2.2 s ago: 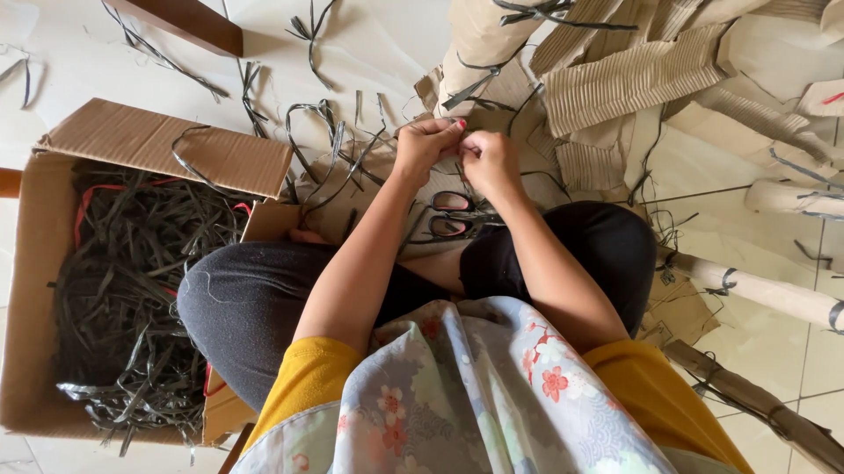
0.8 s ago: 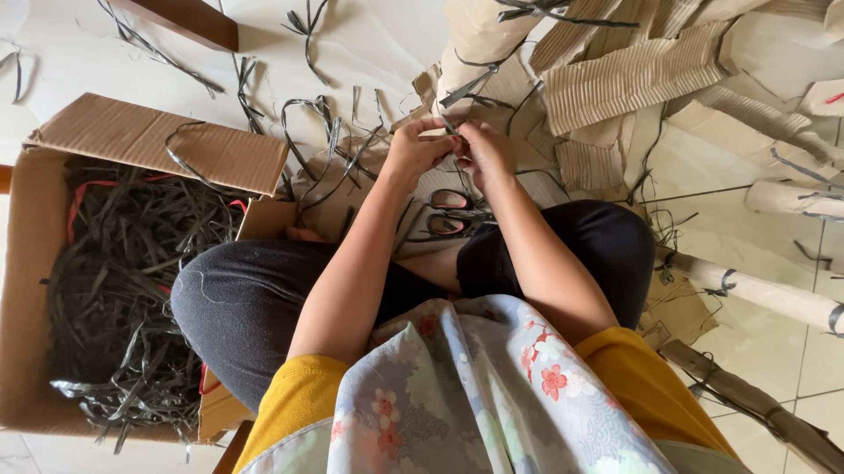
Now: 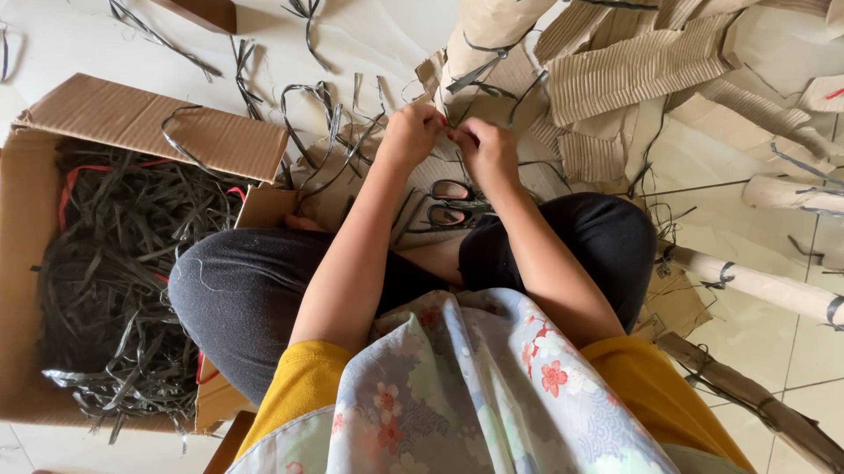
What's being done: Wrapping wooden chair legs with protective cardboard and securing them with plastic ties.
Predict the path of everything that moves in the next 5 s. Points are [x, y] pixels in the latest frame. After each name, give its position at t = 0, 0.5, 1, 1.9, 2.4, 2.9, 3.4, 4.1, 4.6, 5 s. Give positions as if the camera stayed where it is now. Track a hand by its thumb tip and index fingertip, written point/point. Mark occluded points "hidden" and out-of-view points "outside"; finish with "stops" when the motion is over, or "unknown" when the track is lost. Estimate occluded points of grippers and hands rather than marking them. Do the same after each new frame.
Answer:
black plastic tie: [447, 128] [436, 105] [436, 100] [438, 116] [442, 116] [439, 117] [437, 119] [442, 112] stops
left hand: [437, 120]/[443, 123] [412, 81]/[420, 100] [401, 73]/[408, 78] [434, 121]/[436, 119] [437, 123]/[434, 115] [439, 126]/[434, 115] [428, 115]/[431, 116] stops
right hand: [449, 134]/[455, 139] [460, 125]/[464, 130] [475, 122]/[462, 126] [441, 132]/[438, 135] [420, 139]/[418, 143] [441, 121]/[444, 115] [443, 128]/[441, 123] [441, 123]/[439, 124] [445, 119]/[440, 113] [448, 114]/[452, 109]

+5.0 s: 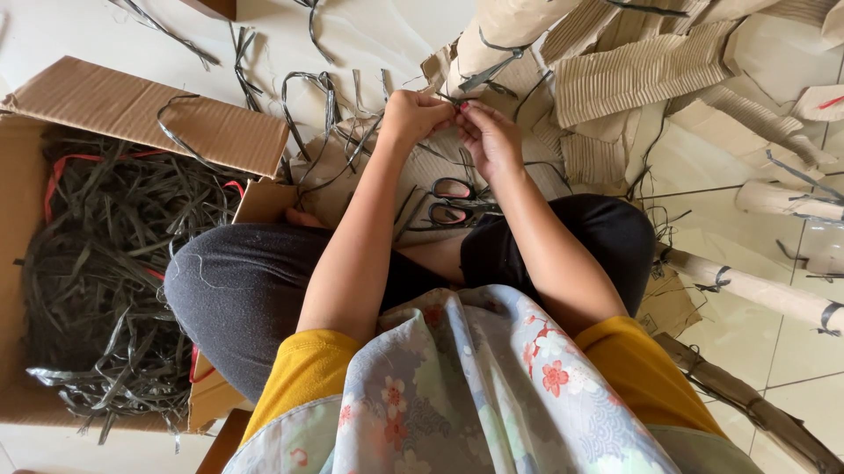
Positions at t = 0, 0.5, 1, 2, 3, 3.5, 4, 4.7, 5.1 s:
wooden chair partly wrapped in cardboard: [506, 24] [506, 24] [506, 24] [506, 24] [506, 24] [506, 24] [506, 24] outside outside
black plastic tie: [456, 104] [462, 107] [462, 107] [465, 109] [480, 105] hidden hidden hidden hidden
left hand: [449, 113]/[448, 113] [453, 114]/[452, 106] [456, 112]/[451, 108] [440, 94]/[444, 102] [464, 160]/[480, 145] [446, 115]/[456, 76] [442, 119]/[435, 69] [416, 71]/[354, 37] [395, 67]/[344, 35]
right hand: [465, 108]/[470, 103] [469, 112]/[475, 105] [463, 117]/[464, 110] [484, 117]/[480, 116] [482, 141]/[521, 89] [438, 89]/[479, 54] [416, 96]/[457, 53] [370, 127]/[385, 79] [394, 151]/[407, 102]

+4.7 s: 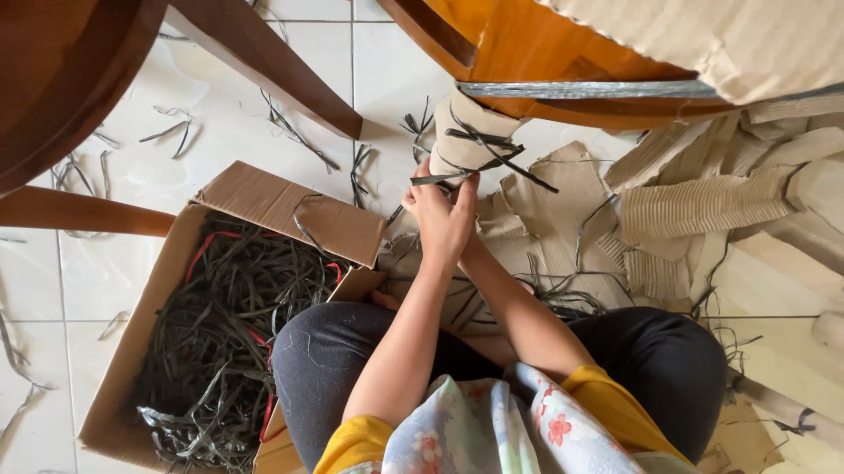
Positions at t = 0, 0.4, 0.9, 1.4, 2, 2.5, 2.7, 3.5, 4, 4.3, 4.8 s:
wooden chair partly wrapped in cardboard: [567, 53] [588, 54] [553, 43] [446, 34] [412, 132] [445, 135] [463, 134] [510, 132] [553, 130] [535, 107] [469, 110]
left hand: [481, 176]/[436, 157] [465, 174]/[429, 156] [544, 264]/[484, 192] [535, 245]/[547, 205] [544, 259]/[575, 245] [559, 289]/[591, 281] [599, 337]/[614, 362] [529, 260]/[505, 249] [505, 233]/[480, 199] [535, 237]/[464, 177] [547, 237]/[538, 227]
right hand: [444, 217]/[457, 183] [463, 236]/[474, 199] [501, 243]/[512, 205] [564, 134]/[577, 125] [547, 143]/[579, 108] [582, 216]/[596, 183] [559, 225]/[571, 200] [580, 222]/[596, 196] [555, 229]/[560, 224] [550, 220]/[557, 207] [503, 227]/[501, 214]

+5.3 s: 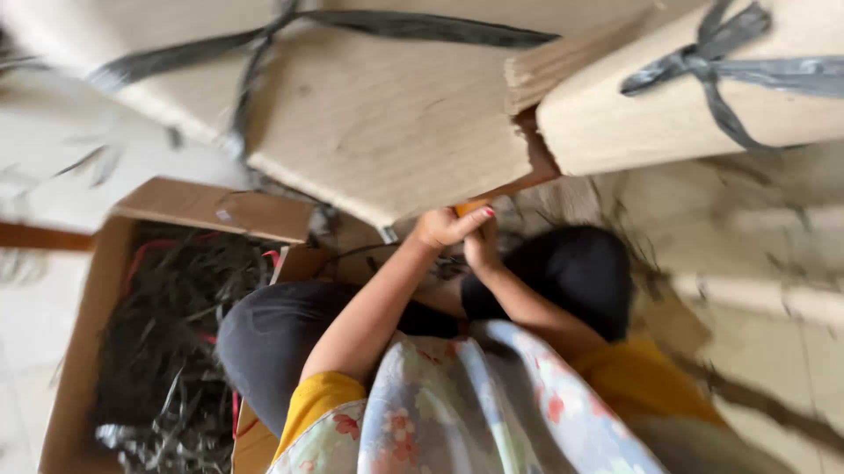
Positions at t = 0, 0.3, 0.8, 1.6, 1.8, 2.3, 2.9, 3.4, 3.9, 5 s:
wooden chair partly wrapped in cardboard: [369, 99] [389, 77] [388, 27] outside outside outside [464, 47] stops
corrugated cardboard strip: [550, 83] [550, 83] [550, 83] [550, 83] [550, 83] [550, 83] [550, 83] [550, 83] [550, 83] [597, 117]
left hand: [480, 205]/[480, 194] [483, 201]/[470, 197] [455, 181]/[443, 179] [420, 115]/[394, 107] [411, 128]/[392, 118] [417, 158]/[370, 127] [506, 255]/[510, 224] [529, 224]/[529, 197] [546, 194]/[515, 160] [582, 226]/[597, 204]
right hand: [446, 212]/[449, 197] [439, 214]/[445, 197] [418, 194]/[429, 172] [396, 151]/[412, 122] [391, 158]/[403, 127] [403, 181]/[408, 148] [496, 245]/[506, 224] [543, 257]/[550, 245] [538, 274]/[549, 256] [580, 257]/[595, 226]

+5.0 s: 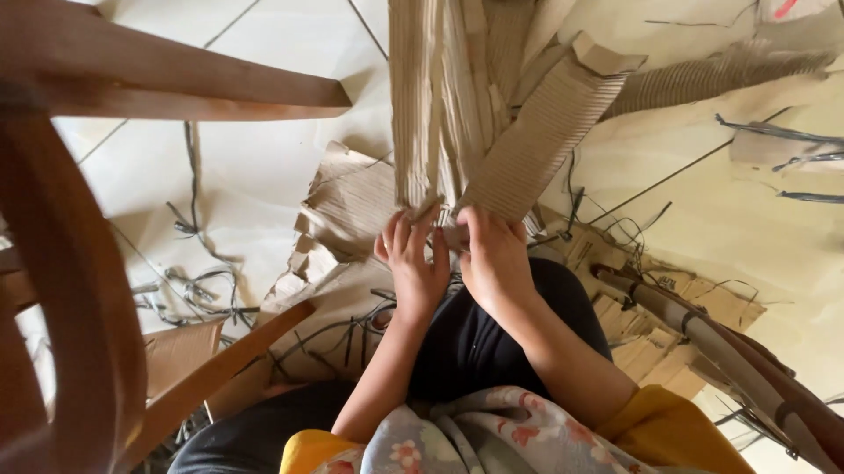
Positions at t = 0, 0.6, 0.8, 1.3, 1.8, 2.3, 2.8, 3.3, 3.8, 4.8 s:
corrugated cardboard strip: [417, 105] [426, 177] [373, 250] [337, 242] [312, 194] [417, 241] [347, 185] [388, 215] [337, 284] [288, 244]
left hand: [442, 229]/[441, 204] [374, 292]/[392, 286] [347, 293]/[300, 262] [304, 275]/[284, 263] [265, 235]/[245, 228] [283, 255]/[310, 241] [346, 258]/[339, 244] [352, 298]/[314, 254] [254, 308]/[226, 306] [217, 309]/[164, 298]
right hand: [468, 252]/[460, 221] [395, 228]/[408, 237] [340, 279]/[358, 296] [266, 273]/[260, 269] [251, 218]/[263, 183] [381, 261]/[381, 256] [385, 266]/[365, 256] [357, 245]/[368, 212] [298, 300]/[292, 306] [219, 292]/[188, 257]

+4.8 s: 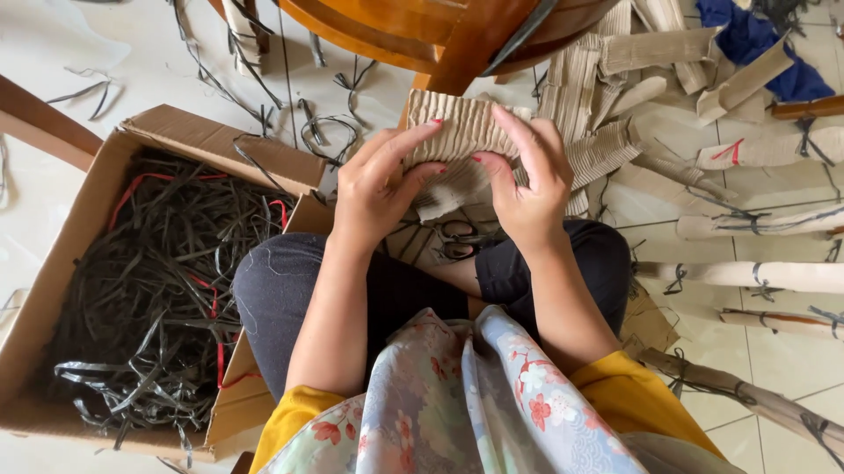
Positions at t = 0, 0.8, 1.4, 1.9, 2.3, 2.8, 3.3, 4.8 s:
corrugated cardboard strip: [464, 145] [454, 156] [468, 142] [454, 135] [434, 156] [446, 164] [450, 153] [446, 129]
left hand: [444, 164]/[439, 125] [414, 159]/[409, 131] [440, 164]/[430, 126] [436, 140]/[422, 135] [445, 155]/[424, 124] [435, 145]/[430, 130] [430, 141]/[413, 116] [421, 111]/[412, 82]
right hand: [475, 149]/[496, 104] [478, 188]/[525, 122] [482, 153]/[501, 125] [455, 137]/[473, 92] [449, 152]/[447, 153] [459, 132]/[464, 126] [473, 125]/[483, 121] [476, 100]/[483, 83]

